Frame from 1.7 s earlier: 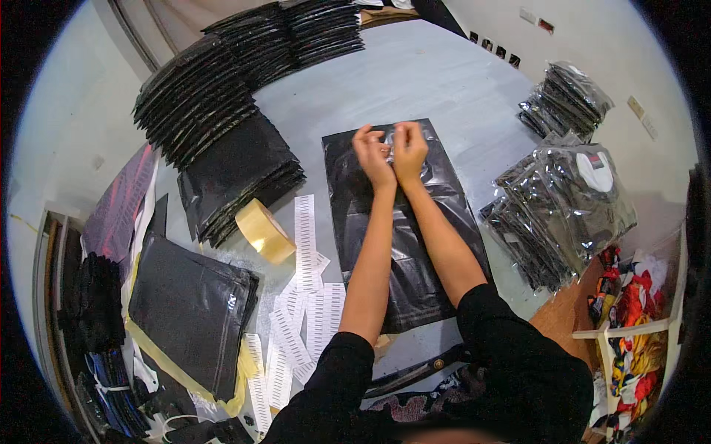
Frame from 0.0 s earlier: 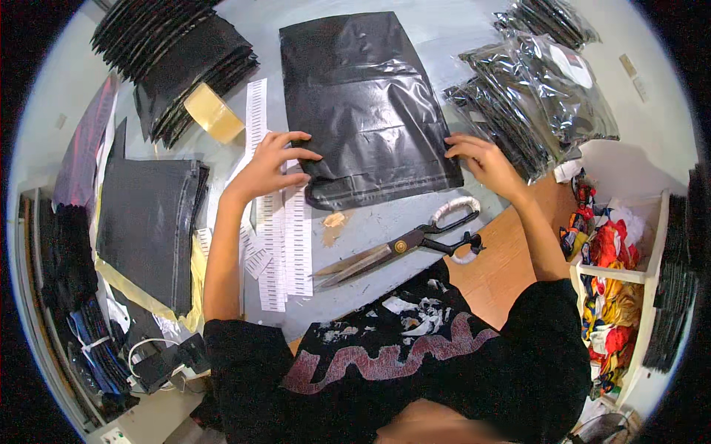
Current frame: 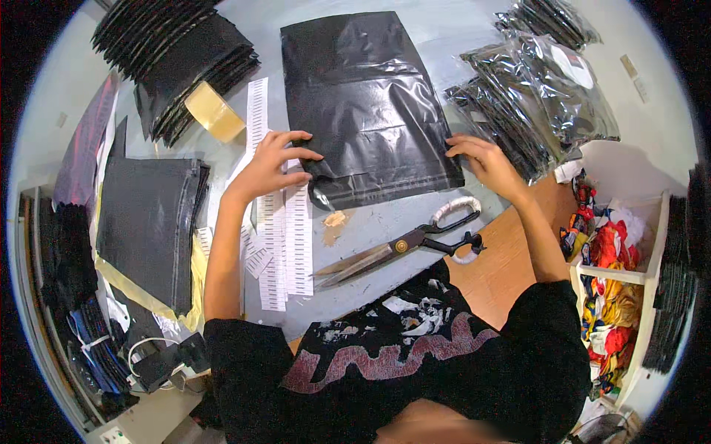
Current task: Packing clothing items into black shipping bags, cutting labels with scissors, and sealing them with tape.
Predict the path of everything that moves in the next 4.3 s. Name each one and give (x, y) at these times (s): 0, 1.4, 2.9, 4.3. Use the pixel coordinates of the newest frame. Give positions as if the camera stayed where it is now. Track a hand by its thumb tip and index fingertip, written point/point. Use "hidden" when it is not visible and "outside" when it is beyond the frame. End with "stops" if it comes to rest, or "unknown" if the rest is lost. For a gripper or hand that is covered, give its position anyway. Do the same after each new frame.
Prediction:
black plastic shipping bag: (366, 113) (358, 97) (355, 86) (352, 85)
left hand: (303, 182)/(316, 159) (345, 198)/(352, 169) (290, 147)/(296, 130) (323, 135)/(315, 110)
right hand: (465, 162)/(452, 155) (471, 132)/(470, 111) (443, 130)/(436, 112) (403, 130)/(416, 99)

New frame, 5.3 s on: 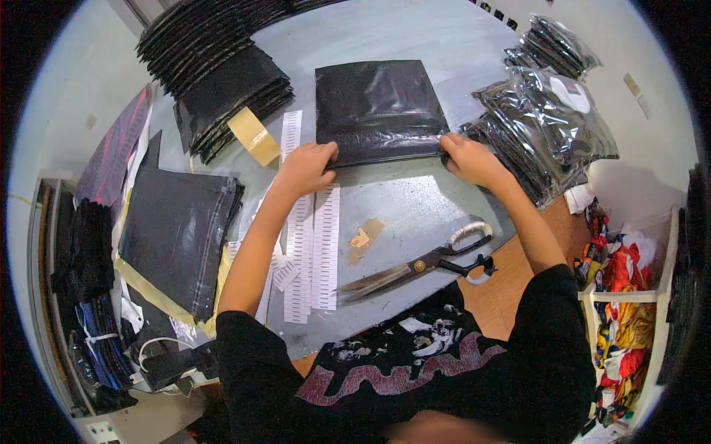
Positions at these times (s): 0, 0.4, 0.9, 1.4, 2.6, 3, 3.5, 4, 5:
black plastic shipping bag: (379, 113) (376, 123) (371, 133) (380, 126) (380, 127) (373, 124) (377, 130) stops
large tailor scissors: (419, 265) (419, 265) (419, 265) (419, 265) (419, 265) (419, 265) (419, 265) (425, 266) (421, 216)
short white label strip: hidden hidden hidden hidden hidden (270, 236) (270, 236) (269, 243) (297, 179)
left hand: (329, 172)/(332, 155) (323, 182)/(328, 170) (314, 124)/(312, 127) (339, 124)/(338, 111) (351, 134)/(335, 114) (375, 160)/(368, 140) (329, 148)/(321, 134) (268, 238)/(255, 243) (296, 183)/(301, 174)
right hand: (454, 161)/(447, 147) (466, 167)/(460, 159) (448, 110)/(448, 104) (440, 119)/(441, 111) (417, 132)/(424, 107) (420, 130)/(419, 110) (462, 231)/(453, 223) (484, 265)/(464, 245) (424, 282)/(433, 250)

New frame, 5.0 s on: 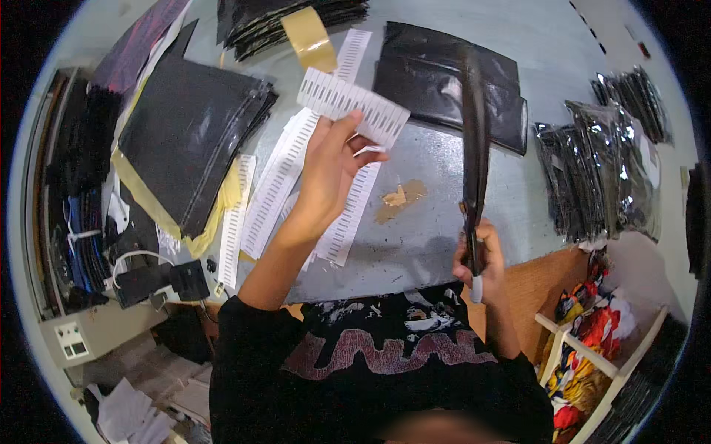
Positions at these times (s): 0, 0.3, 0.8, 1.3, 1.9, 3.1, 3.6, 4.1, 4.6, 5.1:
large tailor scissors: (472, 200) (470, 164) (442, 166) (437, 174) (429, 144) (442, 158) (444, 160) (444, 161) stops
short white label strip: (353, 107) (373, 8) (401, 27) (338, 19) (372, 37) (404, 63) (407, 65) (409, 66) stops
left hand: (355, 112)/(363, 103) (382, 14)/(393, 11) (430, 30)/(425, 27) (355, 7)/(394, 1) (396, 30)/(422, 37) (437, 62)/(449, 64) (444, 66)/(453, 65) (445, 66)/(457, 71) (451, 67)/(461, 73) (451, 68)/(460, 72)
right hand: (449, 271)/(468, 240) (436, 234)/(452, 209) (410, 246)/(436, 205) (407, 256)/(432, 208) (402, 232)/(427, 190) (404, 235)/(423, 201) (404, 230)/(423, 199) (404, 223)/(424, 189) (405, 222)/(424, 189) (411, 240)/(427, 207)

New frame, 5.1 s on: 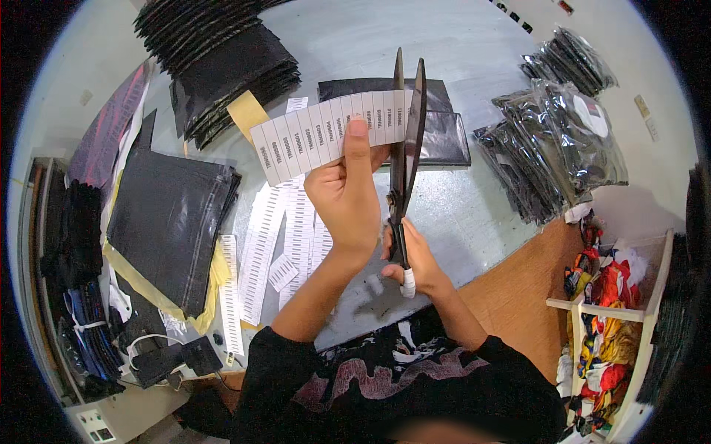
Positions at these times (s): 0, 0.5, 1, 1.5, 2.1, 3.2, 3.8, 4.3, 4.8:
large tailor scissors: (398, 199) (399, 200) (398, 200) (404, 196) (399, 199) (398, 213) (420, 282) (434, 286) (441, 272)
short white label strip: (333, 130) (333, 131) (332, 133) (359, 143) (336, 134) (331, 137) (326, 261) (376, 278) (390, 235)
left hand: (356, 126)/(369, 123) (357, 128)/(372, 125) (357, 130)/(370, 131) (389, 138)/(380, 126) (379, 131)/(372, 122) (376, 143)/(369, 130) (414, 270)/(415, 212) (457, 286)/(439, 260) (456, 244)/(447, 218)
right hand: (379, 275)/(390, 242) (377, 273)/(382, 229) (383, 275)/(389, 240) (389, 280)/(390, 238) (385, 287)/(382, 233) (390, 301)/(379, 250) (396, 374)/(397, 307) (414, 380)/(403, 307) (417, 366)/(412, 292)

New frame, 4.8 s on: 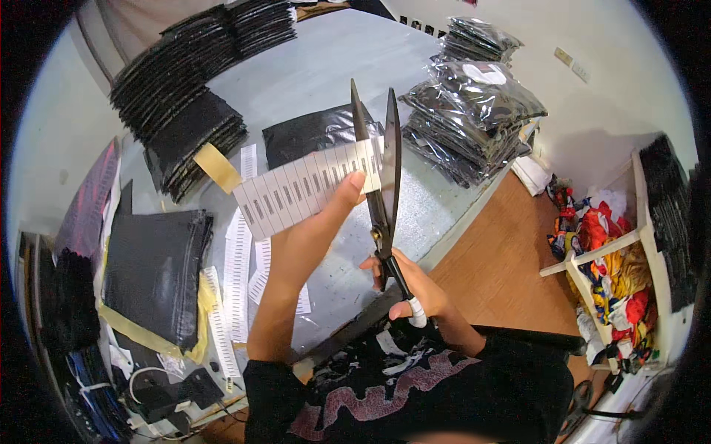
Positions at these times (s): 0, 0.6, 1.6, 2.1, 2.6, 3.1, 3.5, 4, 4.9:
large tailor scissors: (382, 233) (442, 143) (470, 148) (379, 242) (369, 239) (384, 225) (390, 213) stops
short white label strip: (309, 186) (314, 191) (310, 175) (244, 164) (229, 154) (292, 161) (328, 172) (344, 180) (346, 183)
left hand: (354, 175)/(350, 168) (347, 178)/(333, 158) (343, 166)/(343, 152) (278, 142)/(283, 124) (256, 136)/(269, 122) (320, 147)/(329, 135) (357, 162)/(357, 152) (372, 171)/(367, 161) (376, 175)/(372, 164)
right hand: (389, 323)/(368, 264) (403, 235)/(415, 232) (422, 253)/(430, 232) (407, 330)/(388, 284) (398, 318)/(391, 276) (400, 304)/(398, 270) (397, 295)/(390, 260) (393, 292)/(390, 253) (385, 288)/(394, 255)

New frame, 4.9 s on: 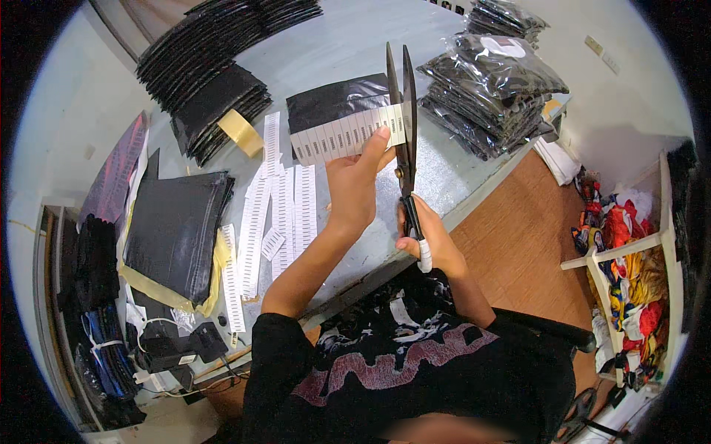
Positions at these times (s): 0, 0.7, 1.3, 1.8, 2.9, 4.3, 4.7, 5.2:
large tailor scissors: (405, 173) (404, 173) (403, 171) (402, 163) (457, 166) (439, 132) stops
short white label strip: (348, 134) (348, 134) (346, 134) (340, 125) (294, 187) stops
small single white label: hidden hidden hidden hidden (397, 208) (430, 175) (439, 173) (429, 169)
left hand: (382, 132)/(381, 123) (382, 131)/(382, 123) (380, 132)/(377, 123) (355, 137)/(354, 136) (387, 210)/(390, 196) (409, 178)/(420, 171) (406, 167)/(423, 160) (398, 163)/(410, 156)
right hand: (390, 249)/(405, 218) (388, 241)/(404, 215) (387, 234)/(402, 214) (438, 192)/(413, 222) (459, 205)/(474, 212) (446, 175)/(434, 183) (441, 183)/(441, 187) (435, 181)/(446, 163)

